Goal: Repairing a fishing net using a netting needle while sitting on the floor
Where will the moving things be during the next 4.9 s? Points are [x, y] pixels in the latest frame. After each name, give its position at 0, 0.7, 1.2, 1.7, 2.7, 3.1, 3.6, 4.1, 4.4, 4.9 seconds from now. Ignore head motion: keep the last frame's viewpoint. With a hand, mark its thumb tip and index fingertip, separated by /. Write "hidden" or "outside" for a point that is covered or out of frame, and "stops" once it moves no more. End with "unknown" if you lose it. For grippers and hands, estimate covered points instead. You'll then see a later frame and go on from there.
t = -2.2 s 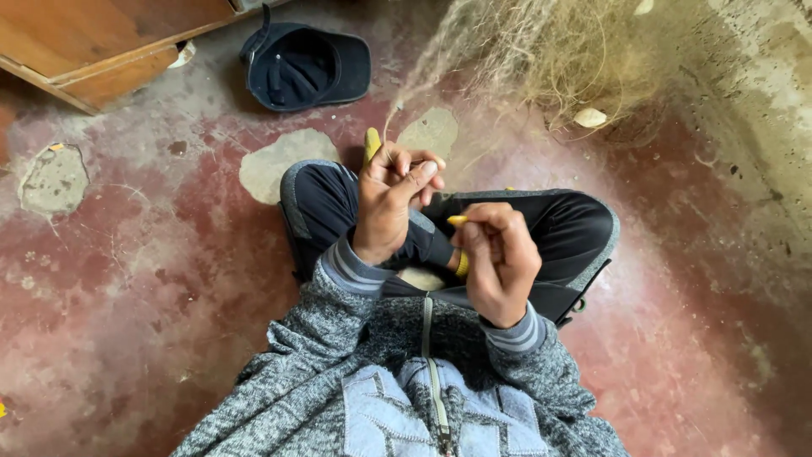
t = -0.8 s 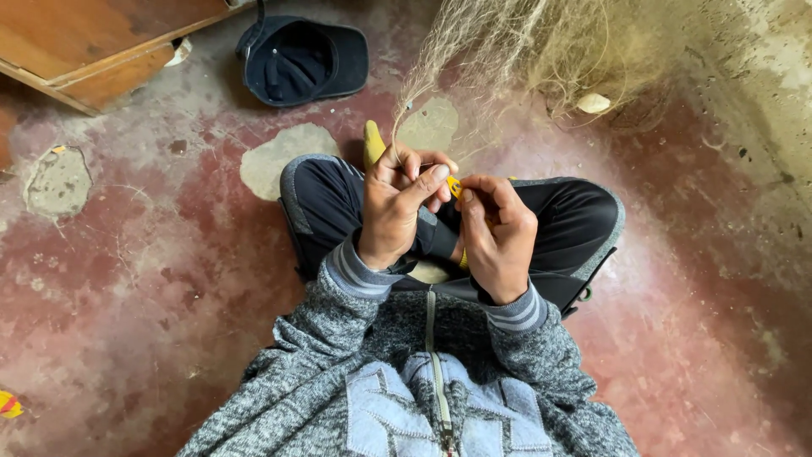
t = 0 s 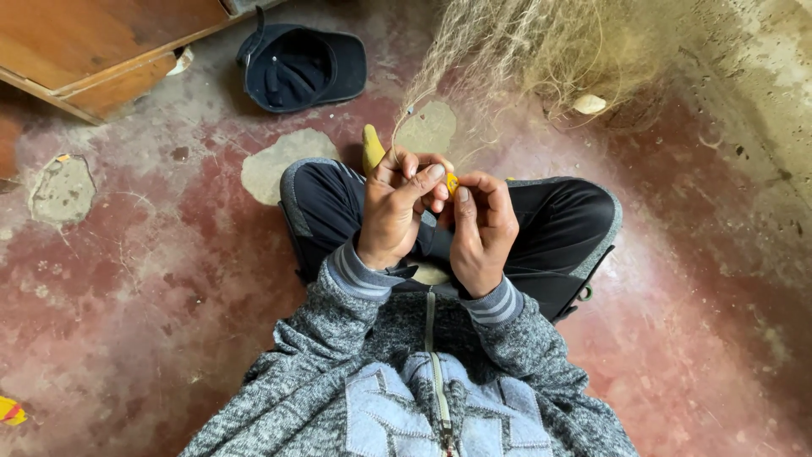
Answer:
yellow netting needle: [452, 183] [448, 163] [499, 194] [467, 180] [483, 184] [481, 181] [487, 171] [484, 180] [473, 184] [466, 176]
tangled pale fishing net: [533, 46] [528, 45] [520, 47] [512, 51] [509, 54] [512, 55] [513, 60] [519, 63] [517, 64] [511, 67]
left hand: [440, 166]/[410, 177] [443, 166]/[411, 184] [430, 158]/[399, 178] [424, 162]/[393, 177] [424, 163]/[396, 174] [426, 160]/[402, 169] [430, 173]/[406, 169] stops
right hand: [454, 190]/[448, 182] [450, 175]/[447, 169] [498, 195]/[505, 197] [454, 178]/[453, 174] [462, 175]/[454, 179] [463, 177]/[455, 182] [471, 165]/[462, 169] [461, 173]/[456, 172] [448, 182]/[447, 175] [443, 172]/[442, 174]

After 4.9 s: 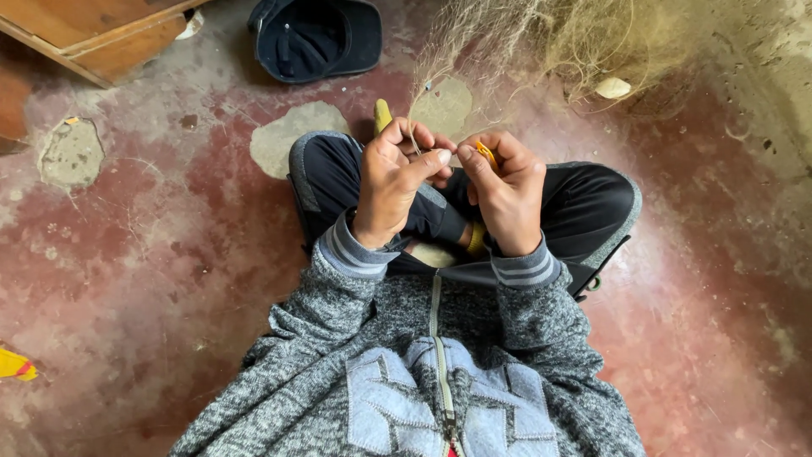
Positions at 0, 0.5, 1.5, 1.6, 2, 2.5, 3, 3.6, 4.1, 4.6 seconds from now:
yellow netting needle: [486, 155] [485, 149] [497, 136] [494, 136] [489, 134] [497, 125] [501, 128] [506, 134] [507, 138] [526, 142]
tangled pale fishing net: [543, 38] [543, 41] [551, 35] [550, 36] [541, 35] [543, 36] [546, 36] [553, 34] [557, 31] [560, 30]
left hand: [449, 151]/[428, 145] [449, 149]/[433, 141] [449, 144]/[424, 149] [444, 146]/[424, 148] [449, 151]/[449, 138] [457, 147]/[448, 135] [470, 151]/[456, 138] stops
right hand: [462, 150]/[461, 152] [460, 147]/[459, 148] [472, 137]/[470, 138] [470, 137]/[468, 138] [465, 135]/[463, 137] [476, 128]/[471, 133] [480, 133]/[472, 138] [480, 132]/[477, 139] [482, 134]/[479, 141] [501, 134]/[498, 132]

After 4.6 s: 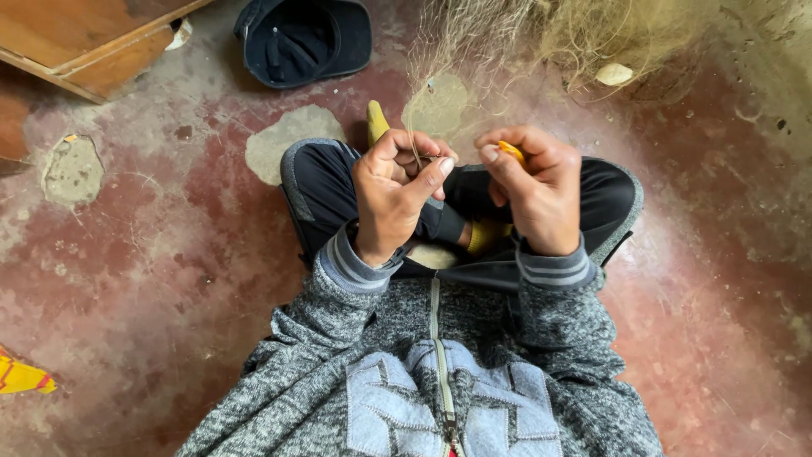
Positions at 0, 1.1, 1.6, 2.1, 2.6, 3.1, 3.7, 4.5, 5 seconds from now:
yellow netting needle: [511, 151] [540, 170] [542, 148] [531, 165] [512, 175] [508, 182] [503, 181] [486, 139] [465, 134]
tangled pale fishing net: [539, 34] [525, 40] [522, 39] [529, 35] [530, 37] [531, 38] [529, 35] [517, 24] [504, 11]
left hand: [450, 160]/[437, 150] [436, 167]/[414, 166] [428, 167]/[408, 168] [430, 164]/[419, 160] [428, 170]/[435, 165] [424, 163]/[432, 169] [426, 163]/[434, 160] [404, 152]/[410, 156] [402, 149]/[405, 152]
right hand: [484, 145]/[482, 142] [510, 150]/[508, 152] [508, 125]/[509, 130] [494, 144]/[494, 152] [485, 153]/[484, 157] [480, 164]/[480, 166] [477, 162]/[478, 165] [482, 147]/[471, 150] [448, 126]/[437, 125]

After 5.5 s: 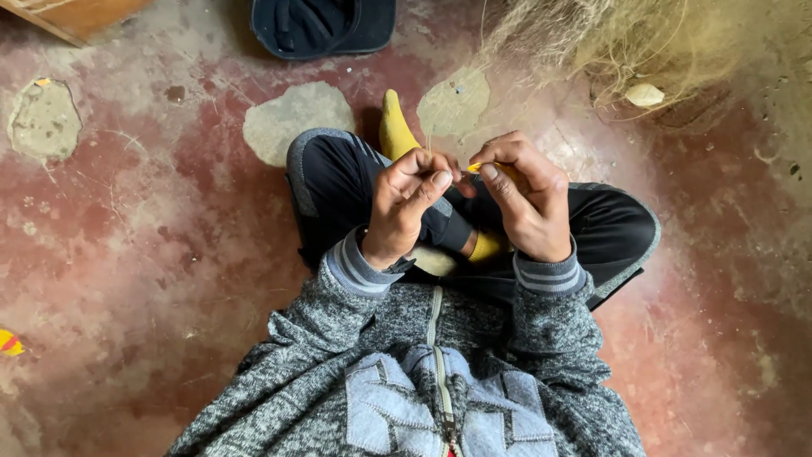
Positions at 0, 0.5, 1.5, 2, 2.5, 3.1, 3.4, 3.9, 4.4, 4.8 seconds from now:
yellow netting needle: [482, 168] [478, 177] [475, 294] [472, 309] [473, 304] [560, 302] [586, 286] [572, 239] [537, 345] [482, 282]
tangled pale fishing net: [581, 43] [598, 51] [618, 64] [633, 72] [645, 83] [647, 89] [640, 89] [620, 87] [612, 88] [618, 93]
left hand: [450, 178]/[453, 180] [457, 193]/[458, 198] [469, 194]/[471, 200] [496, 207]/[497, 209] [483, 221]/[486, 228] [490, 236]/[490, 242] [484, 232]/[486, 238] [463, 224]/[467, 225] [465, 233]/[469, 233] [470, 241]/[474, 241]
right hand: [483, 165]/[476, 159] [479, 179]/[478, 161] [491, 283]/[467, 290] [487, 296]/[460, 292] [483, 301]/[471, 292] [572, 299]/[561, 285] [610, 276]/[604, 262] [583, 239]/[573, 234] [544, 340]/[528, 337] [490, 283]/[488, 274]

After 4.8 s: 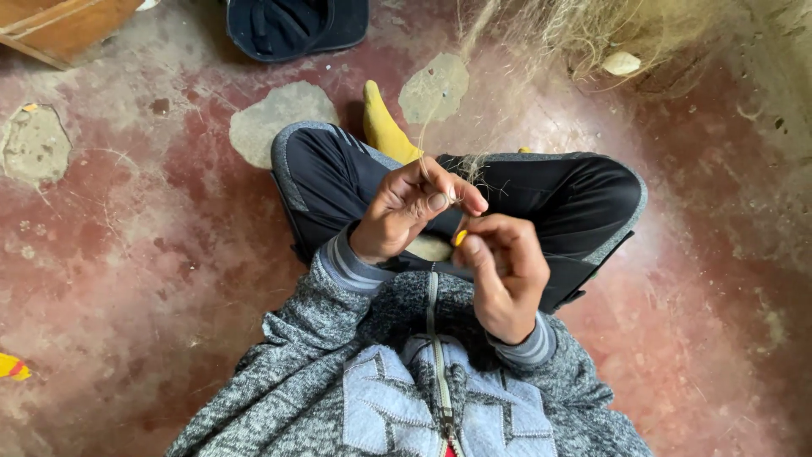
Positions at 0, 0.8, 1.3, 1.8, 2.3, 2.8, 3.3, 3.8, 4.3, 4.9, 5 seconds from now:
yellow netting needle: [461, 239] [485, 220] [485, 215] [446, 257] [487, 216] [488, 200] [474, 202] [474, 203] [475, 203] [482, 204] [464, 217]
tangled pale fishing net: [568, 30] [578, 33] [578, 29] [583, 33] [589, 36] [588, 39] [585, 40] [590, 42] stops
left hand: [445, 198]/[450, 198] [455, 206]/[460, 206] [454, 208]/[456, 209] [449, 203]/[454, 206] [451, 204]/[454, 209] [449, 209]/[452, 215] [446, 212]/[451, 218] [449, 218]/[451, 222] [452, 218]/[454, 224] [450, 201]/[456, 203] [441, 193]/[448, 195]
right hand: [468, 238]/[467, 230] [499, 216]/[500, 219] [504, 211]/[504, 215] [456, 246]/[454, 247] [499, 215]/[503, 214] [488, 196]/[492, 185] [484, 199]/[491, 187] [484, 198]/[490, 190] [484, 197]/[495, 190] [474, 208]/[467, 191] [470, 217]/[463, 207]

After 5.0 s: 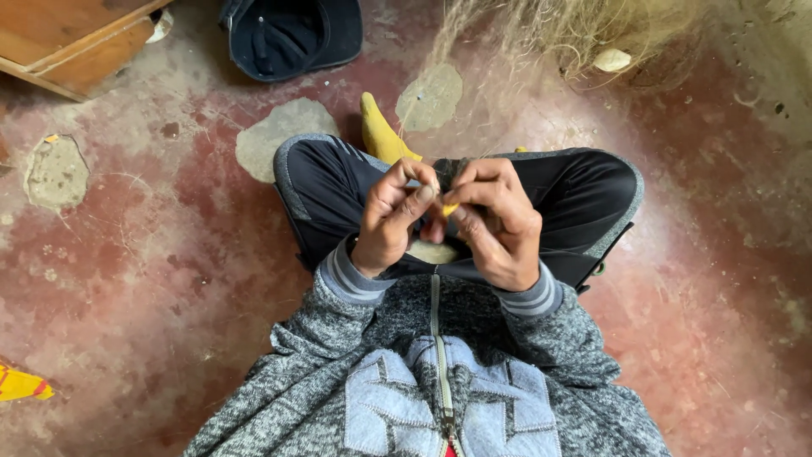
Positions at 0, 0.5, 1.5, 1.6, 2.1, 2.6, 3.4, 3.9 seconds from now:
yellow netting needle: [450, 208] [491, 198] [485, 197] [469, 205] [547, 210] [617, 192] [636, 194] [486, 184]
tangled pale fishing net: [558, 29] [534, 23] [508, 37] [507, 39] [506, 45] [495, 51] [487, 56] [501, 36]
left hand: [429, 188]/[437, 190] [409, 179]/[415, 182] [391, 182]/[400, 182] [385, 182]/[392, 183] [384, 188]/[393, 187] [379, 195]/[386, 194] [376, 198]/[380, 200] [372, 188]/[378, 194]
right hand: [456, 207]/[449, 198] [508, 201]/[512, 198] [458, 212]/[459, 187] [460, 215]/[452, 193] [500, 184]/[503, 180] [565, 151]/[574, 160] [583, 154]/[588, 164] [446, 187]/[444, 193]

